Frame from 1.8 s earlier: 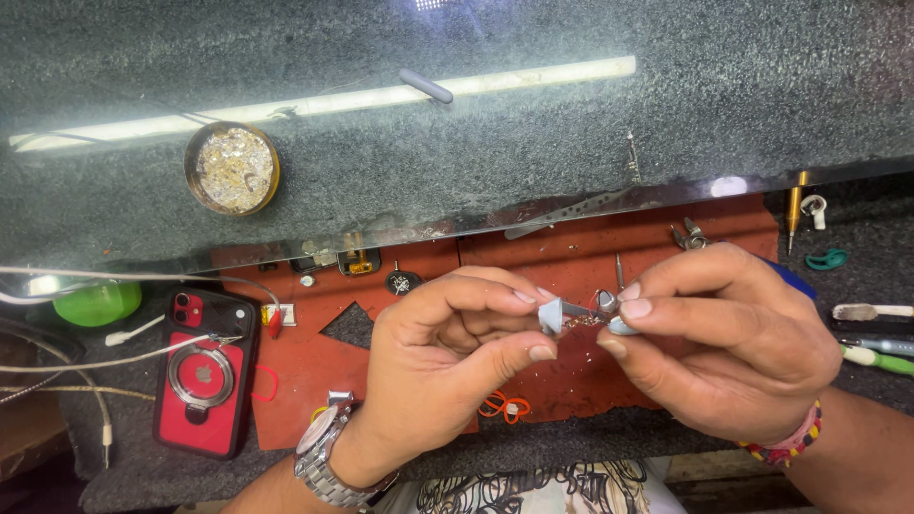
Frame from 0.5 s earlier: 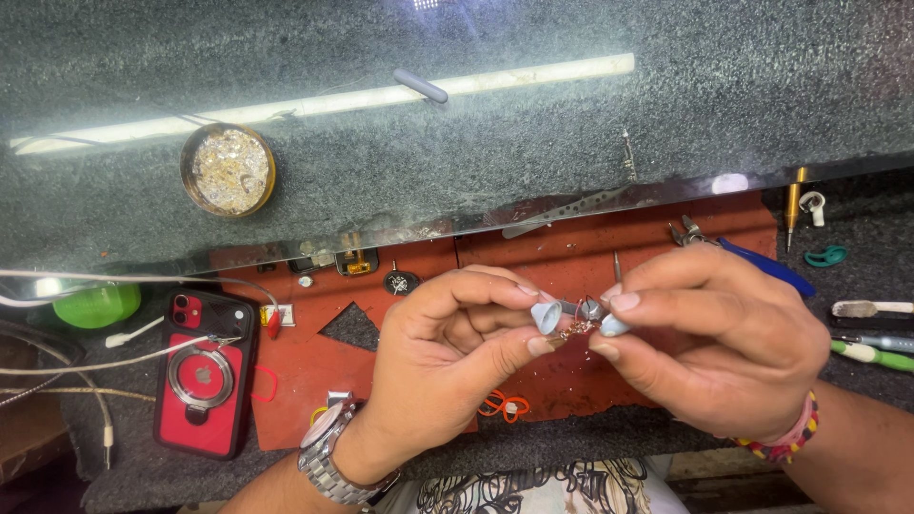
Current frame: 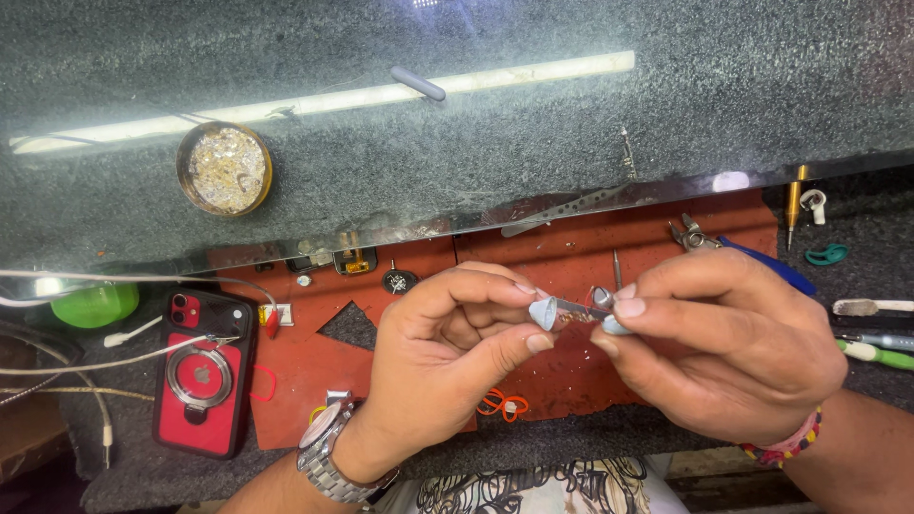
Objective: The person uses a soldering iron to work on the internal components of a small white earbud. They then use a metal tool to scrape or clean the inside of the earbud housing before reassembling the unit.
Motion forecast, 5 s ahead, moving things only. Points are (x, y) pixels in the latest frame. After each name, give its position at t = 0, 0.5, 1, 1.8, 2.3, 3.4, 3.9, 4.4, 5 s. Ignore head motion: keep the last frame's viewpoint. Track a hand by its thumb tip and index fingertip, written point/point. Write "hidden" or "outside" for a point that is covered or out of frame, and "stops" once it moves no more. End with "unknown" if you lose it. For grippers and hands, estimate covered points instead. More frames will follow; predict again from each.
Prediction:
earbud head with exposed wiring and circuit board: (607, 311) (589, 308) (602, 306) (567, 320) (566, 323) (556, 321) stops
pale blue-grey earbud stem housing: (544, 311) (547, 319) (537, 301) (478, 319) hidden hidden hidden hidden hidden
left hand: (531, 342)/(524, 298) (536, 346)/(534, 302) (527, 334)/(519, 280) (541, 343)/(547, 307) (541, 343)/(545, 317) (535, 338)/(529, 315) (539, 341)/(536, 316) (537, 333)/(533, 313) (532, 335)/(533, 322)
right hand: (604, 330)/(628, 299) (591, 327)/(610, 300) (602, 320)/(625, 289) (583, 332)/(585, 299) (584, 334)/(572, 301) (576, 331)/(548, 302) (576, 328)/(558, 294) stops

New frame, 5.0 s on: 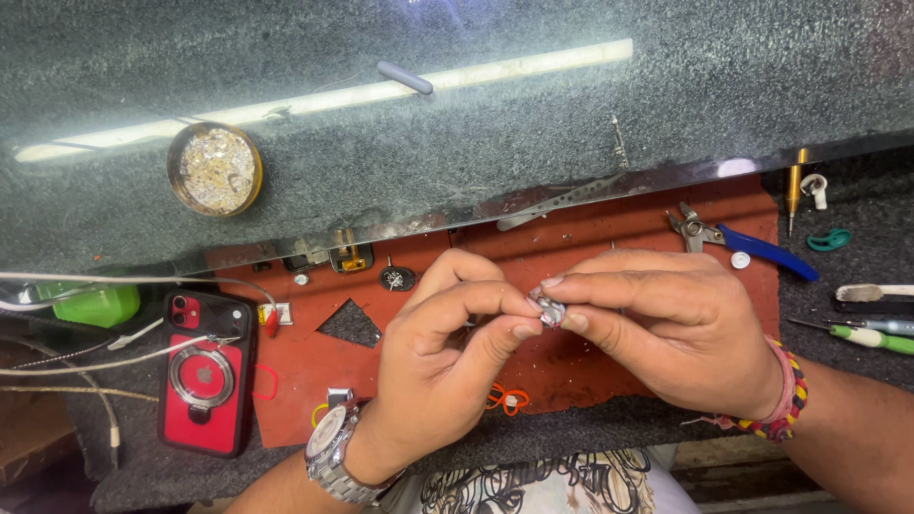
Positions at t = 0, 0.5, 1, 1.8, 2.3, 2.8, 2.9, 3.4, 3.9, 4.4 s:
left hand: (530, 327)/(530, 314) (531, 327)/(531, 314) (541, 330)/(528, 293) (537, 326)/(545, 302) (534, 328)/(541, 300) (541, 336)/(542, 305) (545, 340)/(542, 309) (540, 344)/(545, 312) stops
right hand: (570, 316)/(555, 288) (573, 319)/(556, 295) (576, 323)/(556, 298) (577, 320)/(558, 288) (588, 319)/(581, 301) (589, 319)/(581, 295) (590, 322)/(579, 301) (583, 327)/(570, 312) (585, 316)/(562, 307) (588, 300)/(564, 309)

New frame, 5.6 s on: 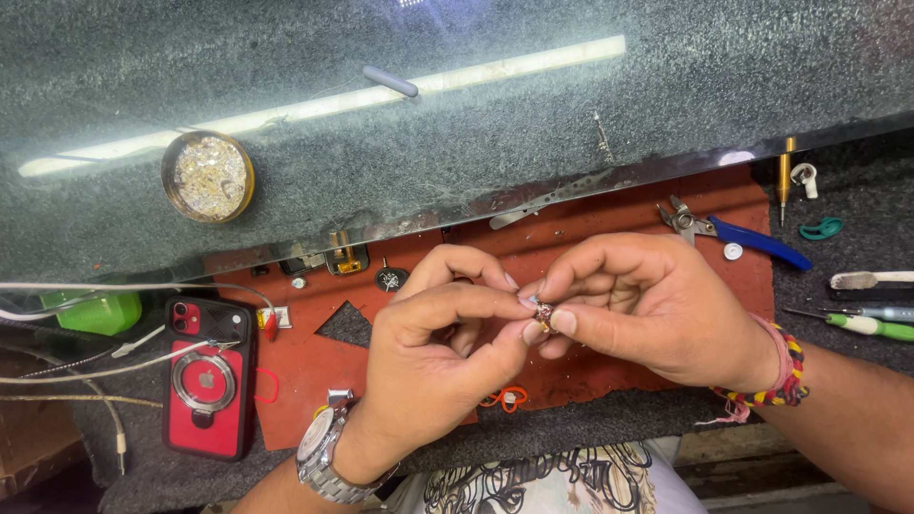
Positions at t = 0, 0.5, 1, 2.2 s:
left hand: (529, 337)/(528, 312) (531, 332)/(532, 304) (525, 328)/(526, 302) (531, 320)/(531, 286)
right hand: (571, 315)/(547, 298) (581, 294)/(546, 295) (580, 299)/(547, 291) (575, 299)/(551, 292)

